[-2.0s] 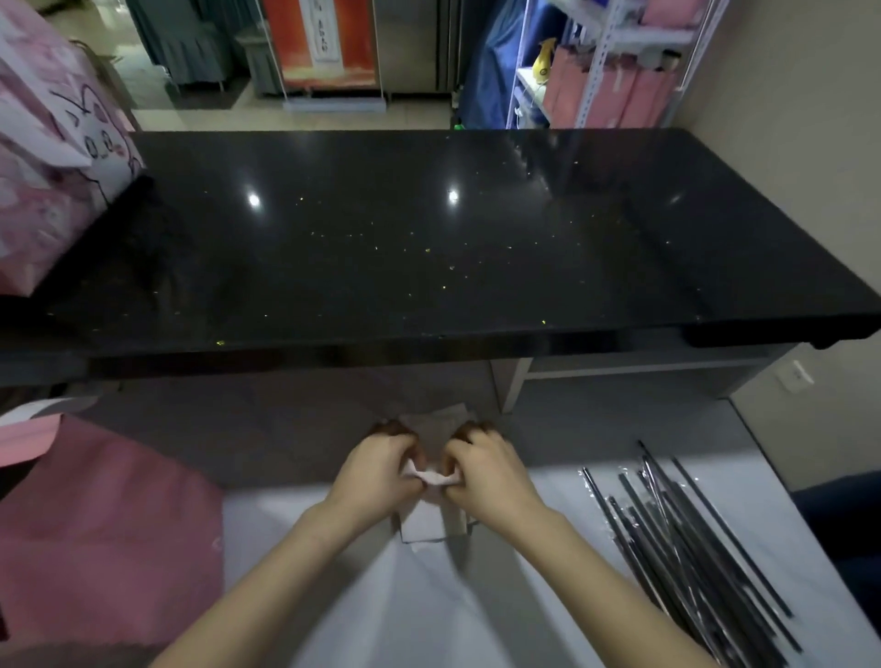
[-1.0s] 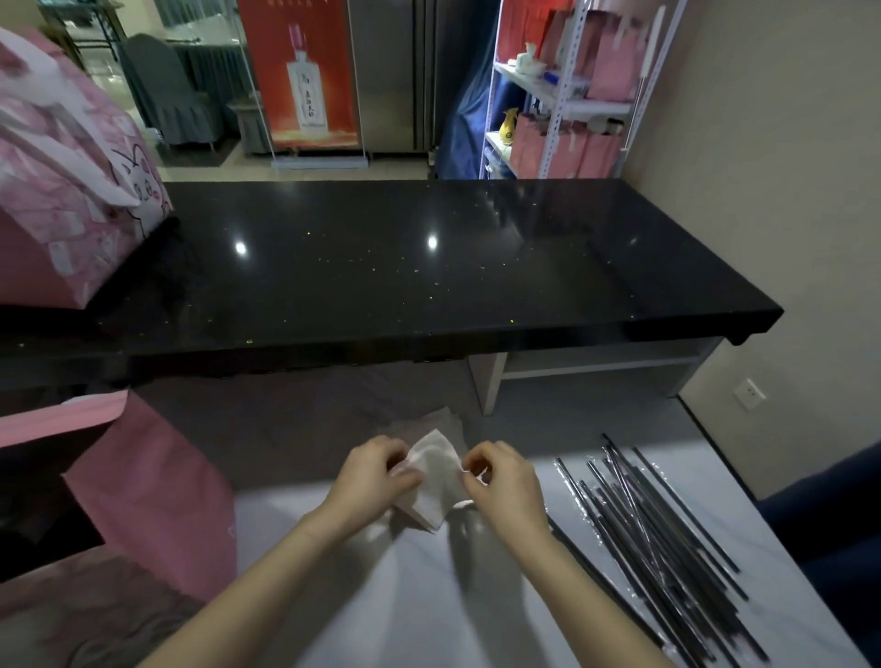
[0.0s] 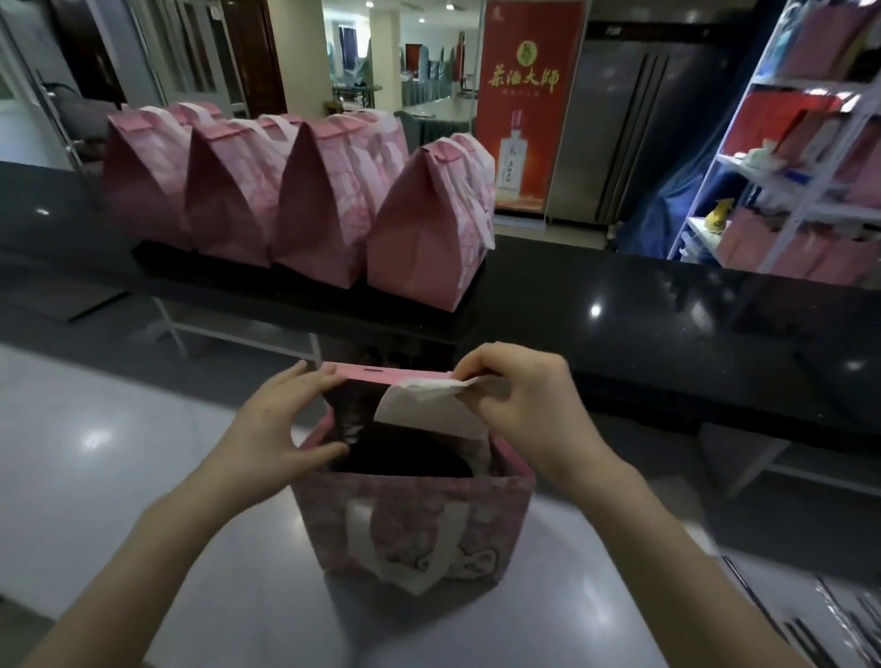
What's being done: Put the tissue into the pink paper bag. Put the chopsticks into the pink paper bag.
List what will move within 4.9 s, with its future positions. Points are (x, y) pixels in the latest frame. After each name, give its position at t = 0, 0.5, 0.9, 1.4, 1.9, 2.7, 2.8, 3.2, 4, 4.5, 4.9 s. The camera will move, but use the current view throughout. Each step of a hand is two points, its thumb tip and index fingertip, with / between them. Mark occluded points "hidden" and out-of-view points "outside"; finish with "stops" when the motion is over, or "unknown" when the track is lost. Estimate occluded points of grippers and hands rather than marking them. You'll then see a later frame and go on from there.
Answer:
white tissue: (432, 409) (410, 472) (417, 466) stops
bunch of wrapped black chopsticks: hidden hidden outside outside outside outside outside (702, 513) (386, 433) (405, 462) (399, 457)
left hand: (344, 451)/(345, 371) (341, 489)/(343, 373) (421, 437)/(424, 399) (806, 626)/(812, 623) (824, 667)/(836, 652) (851, 658)/(859, 653) (848, 651)/(860, 644) (653, 490)/(670, 489) (343, 464)/(345, 406) (336, 475)/(347, 412) (355, 485)/(359, 404)
right hand: (464, 391)/(455, 383) (399, 453)/(395, 416) (475, 442)/(474, 430) outside/(848, 653) outside outside outside (731, 535)/(707, 502) (433, 430)/(413, 421) (425, 462)/(388, 415) (421, 456)/(382, 432)

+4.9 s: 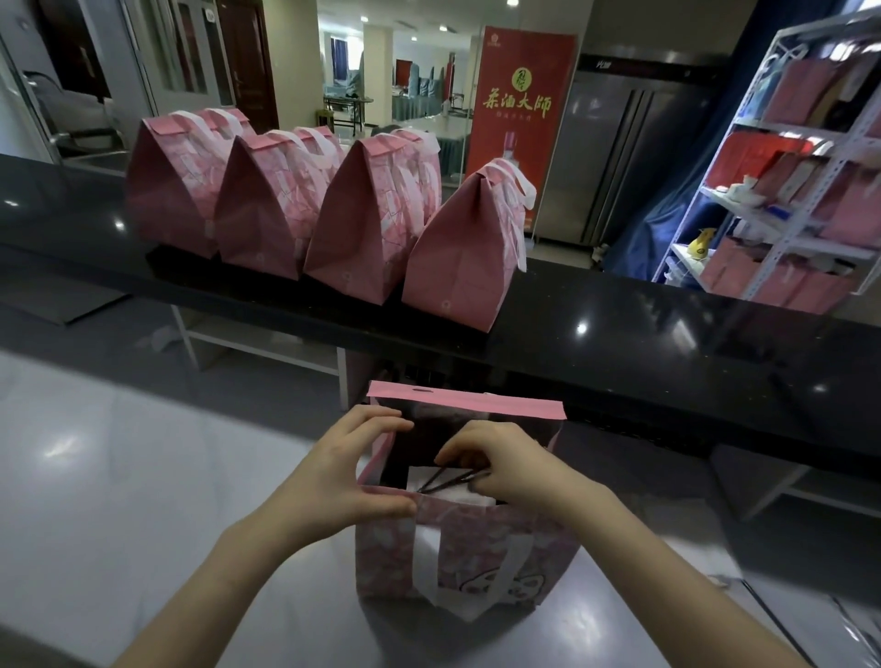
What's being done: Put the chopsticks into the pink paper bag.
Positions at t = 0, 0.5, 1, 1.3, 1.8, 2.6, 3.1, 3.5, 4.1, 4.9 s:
pink paper bag with white handles: (464, 521) (464, 503) (464, 484) (458, 492) (460, 514) (463, 527) (461, 529) (463, 517) (397, 505) (391, 484)
left hand: (420, 509)/(419, 426) (414, 461)/(410, 374) (424, 416)/(420, 353) (412, 416)/(402, 402) (385, 475)/(391, 448) (458, 460)/(466, 450) (464, 452)/(474, 449) (399, 451)/(400, 434) (351, 504)/(339, 523) (353, 586)/(343, 486)
right hand: (473, 478)/(434, 453) (516, 463)/(504, 415) (512, 439)/(513, 378) (533, 442)/(535, 425) (534, 468)/(529, 452) (503, 461)/(490, 450) (484, 455)/(476, 452) (545, 464)/(535, 454) (454, 461)/(462, 427) (374, 584)/(401, 515)

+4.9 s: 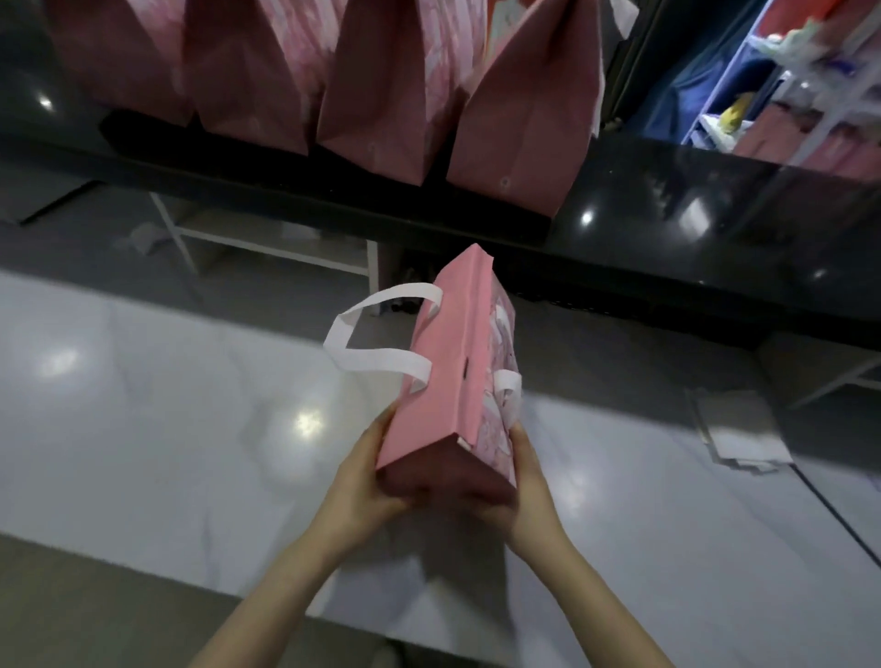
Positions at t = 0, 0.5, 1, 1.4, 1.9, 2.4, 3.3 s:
pink paper bag with white handles: (452, 393) (368, 405) outside outside outside outside outside
left hand: (432, 497)/(405, 400) (350, 518)/(306, 424) outside outside outside outside outside
right hand: (452, 493)/(469, 424) (361, 522)/(420, 421) outside/(49, 662) outside outside outside outside

